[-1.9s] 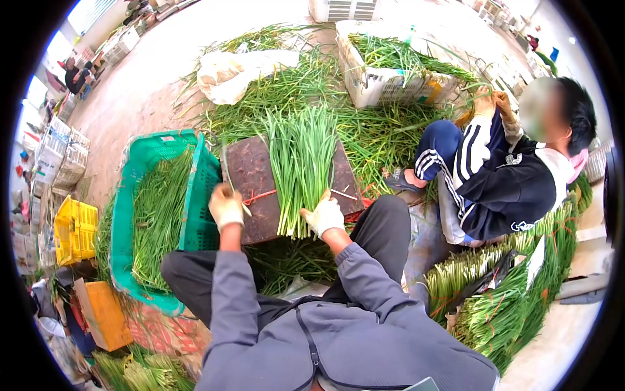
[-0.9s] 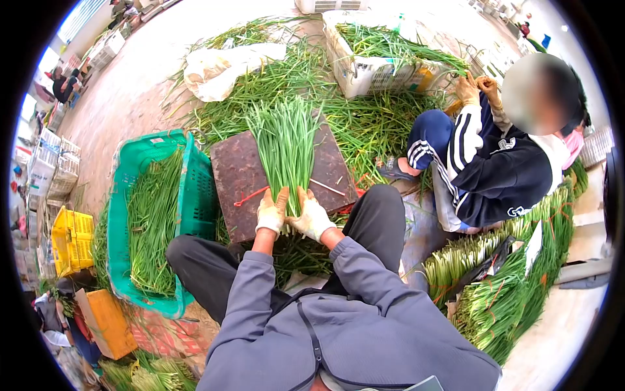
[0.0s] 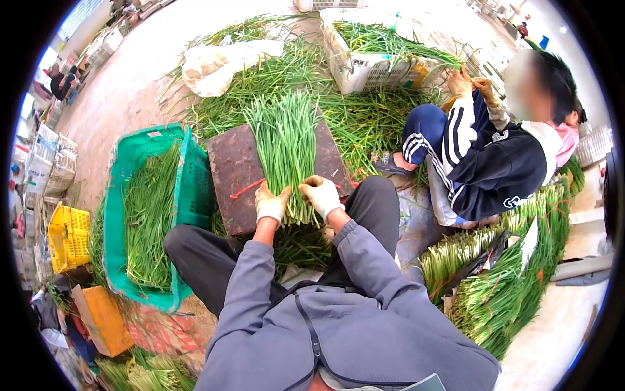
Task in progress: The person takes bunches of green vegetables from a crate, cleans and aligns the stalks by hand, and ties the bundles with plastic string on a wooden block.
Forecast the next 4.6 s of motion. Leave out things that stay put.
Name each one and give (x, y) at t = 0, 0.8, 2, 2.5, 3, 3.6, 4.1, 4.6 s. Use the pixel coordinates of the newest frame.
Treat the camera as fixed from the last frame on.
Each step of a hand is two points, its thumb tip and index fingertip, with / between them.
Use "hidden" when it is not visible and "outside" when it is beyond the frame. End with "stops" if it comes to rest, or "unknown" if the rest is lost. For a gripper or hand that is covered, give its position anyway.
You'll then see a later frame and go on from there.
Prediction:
left hand: (289, 190)/(268, 179) (289, 190)/(265, 180) (295, 191)/(261, 181) (307, 186)/(274, 159) unknown
right hand: (300, 186)/(301, 188) (301, 208)/(307, 196) (307, 206)/(308, 205) (297, 262)/(292, 259) (314, 257)/(310, 246) (300, 222)/(302, 225) (294, 220)/(295, 222) (302, 328)/(301, 324)

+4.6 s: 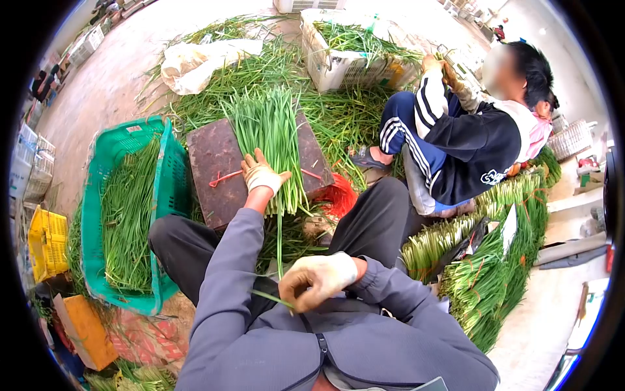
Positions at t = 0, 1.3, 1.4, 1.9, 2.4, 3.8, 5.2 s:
left hand: (288, 173)/(255, 147) (247, 176)/(266, 170) (247, 184)/(268, 175) (241, 174)/(240, 167) (263, 174)/(248, 166) (153, 176)/(131, 164) (109, 205)/(83, 193)
right hand: (300, 311)/(297, 308) (303, 264)/(302, 258) (309, 264)/(307, 261) (282, 192)/(291, 190) (285, 186)/(295, 190) (288, 191)/(290, 181) (111, 186)/(110, 174)

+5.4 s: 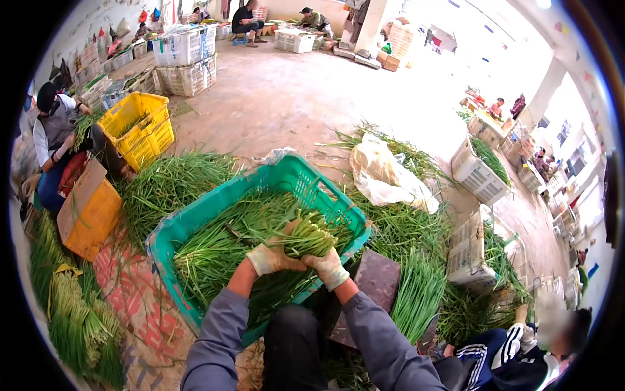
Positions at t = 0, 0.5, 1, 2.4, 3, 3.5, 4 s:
bunch of green stalks: (295, 233) (289, 247) (273, 254) (420, 310) (362, 384) (333, 345) (325, 333)
left hand: (306, 267)/(300, 222) (301, 274)/(296, 245) (261, 256)/(275, 242) outside/(400, 377) (330, 332)/(338, 309) (339, 346)/(346, 302) (339, 348)/(348, 300)
right hand: (301, 257)/(303, 236) (301, 269)/(302, 246) (282, 275)/(286, 253) (482, 306)/(482, 289) outside (356, 374)/(360, 357) (358, 354)/(359, 335)

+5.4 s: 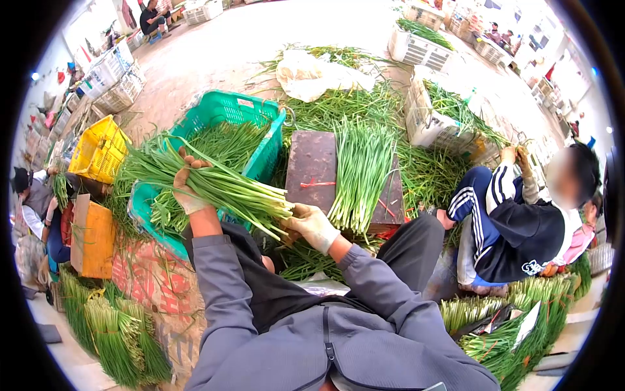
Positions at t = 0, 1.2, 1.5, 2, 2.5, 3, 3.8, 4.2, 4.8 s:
bunch of green stalks: (215, 184) (209, 182) (219, 177) (204, 176) (213, 176) (231, 173) (218, 193) (222, 188) (223, 189)
single green stalk: hidden hidden hidden hidden hidden hidden (281, 182) (296, 184) (289, 192)
left hand: (185, 171)/(181, 149) (178, 173)/(181, 166) (189, 170)/(197, 164) (166, 179)/(172, 170) (173, 176)/(180, 168) (188, 171)/(197, 163) (194, 176)/(208, 150) (198, 171)/(209, 146) (209, 166)/(209, 147)
right hand: (283, 220)/(279, 211) (299, 256)/(299, 242) (263, 192)/(259, 193) (319, 232)/(312, 233) (277, 198)/(272, 197) (235, 214)/(245, 197) (306, 163)/(287, 169) (285, 192)/(281, 189) (288, 181)/(285, 178)

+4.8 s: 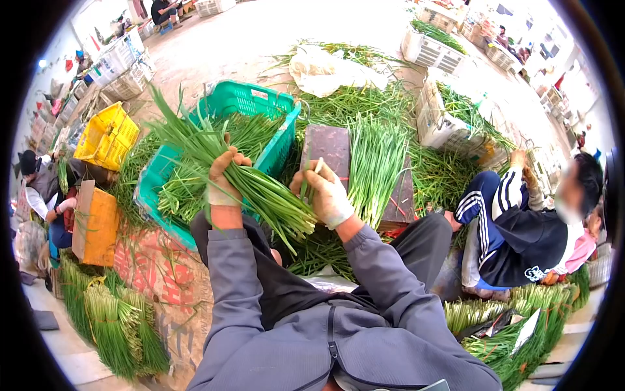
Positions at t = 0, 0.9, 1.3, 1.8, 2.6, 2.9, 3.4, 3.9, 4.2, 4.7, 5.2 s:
bunch of green stalks: (239, 178) (225, 182) (219, 179) (221, 178) (219, 188) (226, 189) (293, 185) (382, 154) hidden hidden hidden
single green stalk: (309, 184) (346, 164) (281, 249) hidden hidden hidden hidden hidden hidden hidden hidden
left hand: (227, 154)/(226, 134) (195, 163)/(197, 162) (187, 165)/(193, 160) (200, 164)/(205, 162) (179, 172)/(184, 148) (183, 173)/(189, 148) (293, 179)/(304, 155) (388, 131)/(389, 141) (351, 175)/(334, 175) (377, 196)/(350, 175) (392, 206)/(360, 172)
right hand: (308, 172)/(305, 169) (338, 164)/(330, 164) (321, 274)/(313, 258) (265, 184)/(273, 176) (319, 210)/(309, 208) (300, 236)/(297, 220) (324, 263)/(336, 207) (369, 191)/(387, 181) (361, 188)/(384, 189) (397, 217)/(398, 222) (370, 217)/(372, 212)

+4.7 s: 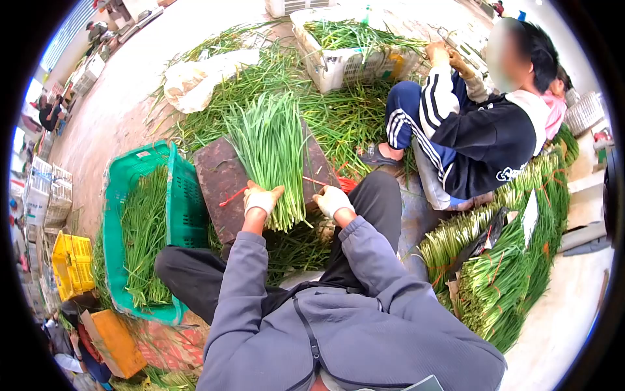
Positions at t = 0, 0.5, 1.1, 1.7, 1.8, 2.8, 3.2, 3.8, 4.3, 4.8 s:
single green stalk: hidden hidden hidden hidden hidden (313, 218) (286, 166) (331, 184) (324, 182) (307, 169)
left hand: (282, 189)/(248, 182) (300, 191)/(251, 177) (289, 202)/(249, 180) (285, 205)/(248, 186) stops
right hand: (314, 196)/(321, 197) (292, 207)/(292, 201) (314, 186)/(322, 179) (308, 197)/(314, 194) (299, 219)/(306, 218) (305, 194)/(299, 199) (284, 182)/(289, 176) (318, 230)/(326, 227) (322, 214)/(328, 216) (304, 180)/(315, 182)

